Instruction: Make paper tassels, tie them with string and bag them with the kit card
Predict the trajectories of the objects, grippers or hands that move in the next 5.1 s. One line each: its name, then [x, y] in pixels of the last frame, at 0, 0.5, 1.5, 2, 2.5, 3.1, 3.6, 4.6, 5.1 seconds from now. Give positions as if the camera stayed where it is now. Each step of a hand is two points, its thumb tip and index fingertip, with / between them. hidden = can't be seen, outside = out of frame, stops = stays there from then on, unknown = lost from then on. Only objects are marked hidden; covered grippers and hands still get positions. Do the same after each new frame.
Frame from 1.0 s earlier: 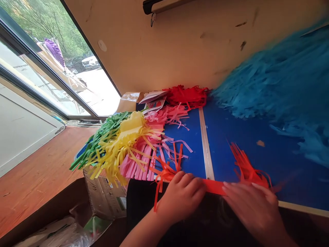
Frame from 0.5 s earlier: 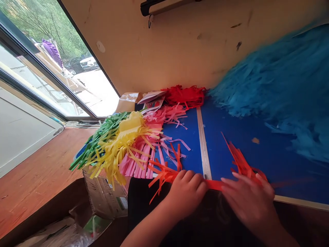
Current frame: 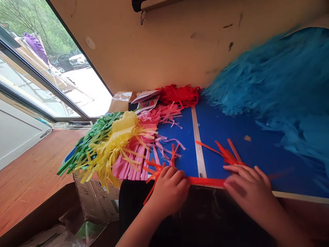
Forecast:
orange-red paper tassel: [207, 182] [206, 182] [215, 181] [208, 180] [209, 181] [209, 185] [207, 184] [210, 175] [209, 174]
left hand: [188, 182]/[189, 182] [187, 180]/[188, 182] [229, 215]/[216, 182] [207, 197]/[200, 177] [201, 191]/[200, 176] [202, 191]/[204, 187] [196, 185]/[196, 185] [189, 173]/[192, 175] [201, 176]/[198, 177]
right hand: [227, 182]/[229, 187] [230, 179]/[231, 186] [232, 178]/[230, 176] [203, 202]/[203, 179] [217, 191]/[216, 178] [222, 191]/[212, 187] [221, 183]/[219, 186] [231, 177]/[230, 180] [219, 174]/[216, 180]

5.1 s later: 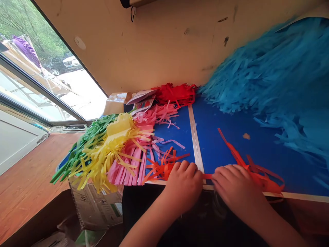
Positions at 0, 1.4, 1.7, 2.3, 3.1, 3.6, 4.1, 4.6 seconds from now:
left hand: [199, 178]/[197, 179] [187, 174]/[188, 179] [188, 174]/[189, 174] [206, 200]/[202, 172] [204, 190]/[199, 173] [200, 188]/[198, 179] [206, 190]/[208, 182] [199, 181]/[200, 180]
right hand: [218, 176]/[215, 182] [228, 171]/[230, 179] [231, 172]/[223, 171] [227, 170]/[217, 170] [218, 183]/[212, 174] [217, 189]/[205, 182] [216, 189]/[210, 183] [217, 179]/[214, 185]

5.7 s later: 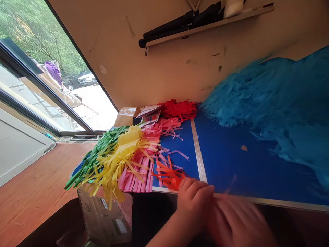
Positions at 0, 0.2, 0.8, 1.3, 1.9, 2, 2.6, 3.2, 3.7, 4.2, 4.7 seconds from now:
orange-red paper tassel: [212, 200] [216, 211] [210, 208] [199, 189] [198, 191] [198, 190] [193, 193] [191, 189] [192, 189] [194, 189] [195, 186]
left hand: [208, 189]/[216, 188] [214, 207]/[218, 211] [210, 202]/[216, 205] [211, 205]/[215, 205] [214, 213]/[213, 220] [212, 210]/[210, 218] [198, 194]/[198, 199] [198, 193]/[197, 197] [201, 194]/[199, 198] [205, 197]/[205, 202] [204, 195]/[205, 199]

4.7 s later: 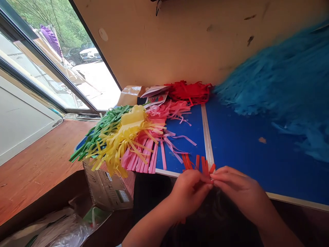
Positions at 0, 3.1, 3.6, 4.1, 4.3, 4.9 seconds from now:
orange-red paper tassel: [203, 173] [227, 182] [243, 198] [257, 219] [254, 211] [241, 193]
left hand: [212, 183]/[212, 187] [233, 173]/[236, 167] unknown
right hand: [214, 181]/[210, 181] [256, 191]/[246, 182] [291, 191]/[268, 181] [268, 198]/[254, 181] [270, 198]/[252, 184] [251, 189]/[243, 180]

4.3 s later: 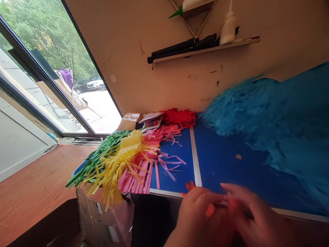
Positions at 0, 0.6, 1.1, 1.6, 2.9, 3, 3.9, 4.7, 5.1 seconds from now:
orange-red paper tassel: [221, 211] [213, 198] [212, 160] [197, 170] [193, 178] [193, 178] [204, 176] stops
left hand: [223, 208]/[224, 200] [210, 190]/[212, 189] [203, 167]/[204, 168] [195, 173]/[195, 173] [169, 171]/[172, 168] [172, 173]/[175, 170] [191, 175]/[191, 177] [197, 182]/[195, 184] [199, 179]/[199, 181]
right hand: [231, 200]/[222, 192] [219, 194]/[214, 188] [229, 175]/[224, 169] [200, 174]/[198, 173] [209, 184]/[205, 186] [208, 183]/[205, 187] [227, 180]/[226, 176] [213, 178]/[209, 184] [211, 175]/[209, 183]

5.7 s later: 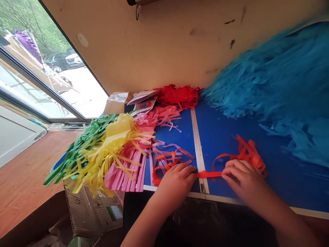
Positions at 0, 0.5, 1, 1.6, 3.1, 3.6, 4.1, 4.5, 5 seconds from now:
orange-red paper tassel: [209, 174] [211, 175] [207, 173] [207, 172] [209, 171] [207, 171] [207, 173] [202, 173] [210, 172]
left hand: [193, 179]/[196, 177] [199, 176]/[197, 177] [190, 171]/[189, 176] [187, 166]/[189, 156] [209, 204]/[199, 168] [210, 202]/[198, 167] [210, 202]/[199, 169] [206, 196]/[200, 173] [207, 178]/[203, 177]
right hand: [224, 172]/[225, 177] [225, 174]/[225, 179] [225, 170]/[227, 176] [226, 168]/[225, 166] unknown

